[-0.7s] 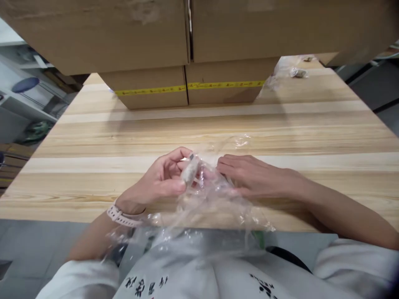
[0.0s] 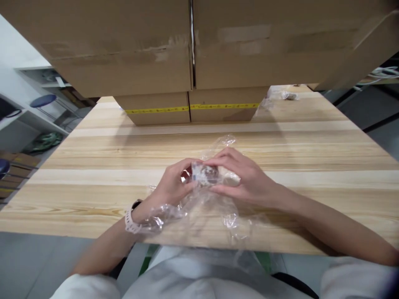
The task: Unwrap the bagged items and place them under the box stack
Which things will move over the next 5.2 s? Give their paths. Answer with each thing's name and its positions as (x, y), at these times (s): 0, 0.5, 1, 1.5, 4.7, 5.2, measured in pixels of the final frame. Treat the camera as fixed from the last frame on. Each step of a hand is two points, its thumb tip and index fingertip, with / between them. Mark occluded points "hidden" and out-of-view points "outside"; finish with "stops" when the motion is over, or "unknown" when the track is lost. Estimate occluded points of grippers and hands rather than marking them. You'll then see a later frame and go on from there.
small whitish printed packet: (211, 174) (206, 179) (218, 195) (205, 186) hidden hidden
clear plastic wrap: (206, 203) (207, 207) (213, 210) (205, 207) hidden hidden
left hand: (201, 180)/(202, 166) (205, 183)/(200, 154) (202, 185)/(200, 184) (203, 187)/(198, 179) unknown
right hand: (211, 186)/(204, 165) (207, 189)/(201, 173) (226, 200)/(208, 176) (209, 198)/(201, 162) unknown

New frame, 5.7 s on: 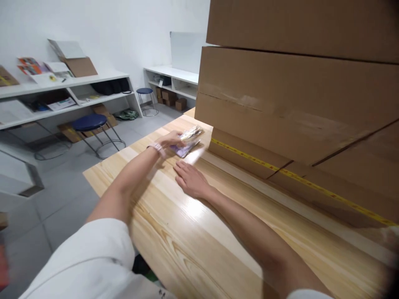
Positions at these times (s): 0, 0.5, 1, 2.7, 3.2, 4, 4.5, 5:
gold and red coffee sachets: (191, 135) (255, 199) (269, 259) (271, 227) (267, 227) (262, 257) (280, 284) (280, 288)
clear plastic wrap: (191, 135) (256, 201) (273, 259) (282, 234) (279, 233) (266, 258) (265, 252) (288, 276)
purple and green foil pouches: (186, 148) (237, 204) (266, 193) stops
clear plastic wrap: (186, 148) (237, 204) (266, 193) stops
left hand: (189, 146)/(187, 140) (234, 199)/(248, 192) (237, 246)/(271, 240) (212, 182)/(207, 172) (239, 227)/(256, 220) (243, 220)/(248, 217) (260, 279)/(279, 289) (262, 286)/(281, 292)
right hand: (176, 177)/(174, 167) outside/(202, 282) outside outside (285, 248)/(272, 230) (295, 263)/(283, 265) (309, 251)/(306, 261) (335, 251)/(339, 256)

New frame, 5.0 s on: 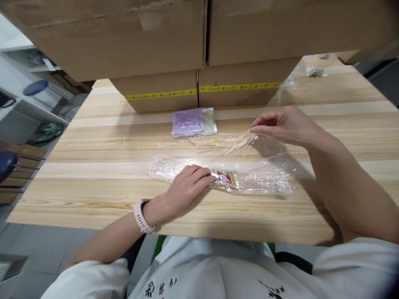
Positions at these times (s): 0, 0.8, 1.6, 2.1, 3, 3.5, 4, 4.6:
gold and red coffee sachets: (217, 179) (216, 183) (214, 192) (208, 186) (202, 181) (206, 167) (209, 172) (214, 178)
clear plastic wrap: (228, 168) (232, 163) (222, 170) (223, 168) (216, 186) (210, 190) (205, 181) (209, 192)
left hand: (209, 186)/(218, 180) (211, 191)/(214, 190) (207, 193)/(222, 189) (208, 194)/(216, 193) (195, 212)/(189, 223) (201, 202)/(197, 195) (187, 167)/(185, 172) (203, 208)/(210, 163)
right hand: (247, 131)/(252, 133) (271, 123)/(273, 123) (235, 135)/(233, 139) (235, 132)/(231, 133) (210, 198)/(201, 187) (218, 175)/(201, 157) unknown

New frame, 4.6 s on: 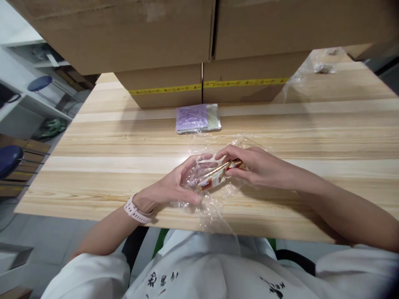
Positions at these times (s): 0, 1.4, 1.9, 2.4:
gold and red coffee sachets: (218, 173) (202, 147) (219, 158) (286, 115)
clear plastic wrap: (212, 187) (209, 182) (223, 194) (273, 149)
left hand: (208, 201)/(214, 158) (193, 161)/(186, 150) (200, 170)/(204, 166) (200, 166)/(199, 164)
right hand: (226, 171)/(215, 163) (209, 172)/(207, 172) (211, 170)/(202, 167) (277, 128)/(294, 100)

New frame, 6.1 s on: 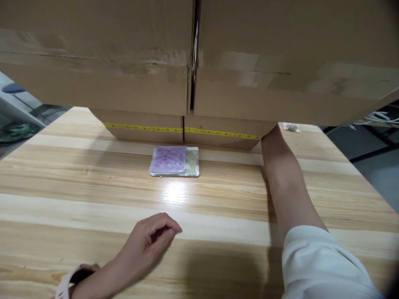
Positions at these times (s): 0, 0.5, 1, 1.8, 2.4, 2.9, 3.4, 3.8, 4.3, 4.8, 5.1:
purple and green foil pouches: (175, 161) (175, 161) (175, 161) (188, 165) (190, 213) (193, 208) (196, 200) (191, 201) (188, 199) (182, 200) (182, 202)
clear plastic wrap: (175, 161) (175, 161) (175, 161) (184, 167) (190, 213) (217, 237) (232, 220) (221, 223) (193, 202) (186, 201) (191, 208)
left hand: (176, 228)/(178, 236) (176, 228)/(178, 237) (176, 230)/(179, 235) (156, 213)/(158, 200) (175, 231)/(178, 199) (182, 235)/(192, 203) (187, 224)/(190, 201) (171, 202)/(168, 202) (124, 173)/(115, 173) unknown

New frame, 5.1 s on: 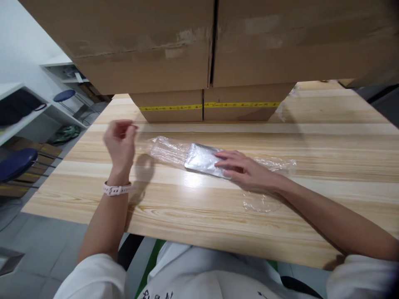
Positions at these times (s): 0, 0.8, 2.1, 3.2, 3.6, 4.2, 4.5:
purple and green foil pouches: (208, 160) (216, 147) (209, 181) (223, 188) (224, 189) (218, 189) (217, 189)
clear plastic wrap: (215, 164) (217, 149) (213, 172) (224, 174) (227, 177) (222, 176) (221, 191)
left hand: (142, 127)/(136, 125) (192, 147)/(199, 150) (210, 187)/(212, 163) (213, 199)/(221, 201) (218, 198)/(221, 165) (210, 214)/(218, 200) (204, 214)/(211, 217)
right hand: (225, 171)/(214, 162) (239, 156)/(237, 161) (233, 159)/(240, 167) (241, 166)/(240, 167) (228, 192)/(225, 174) (239, 228)/(228, 235) (227, 206)/(218, 200)

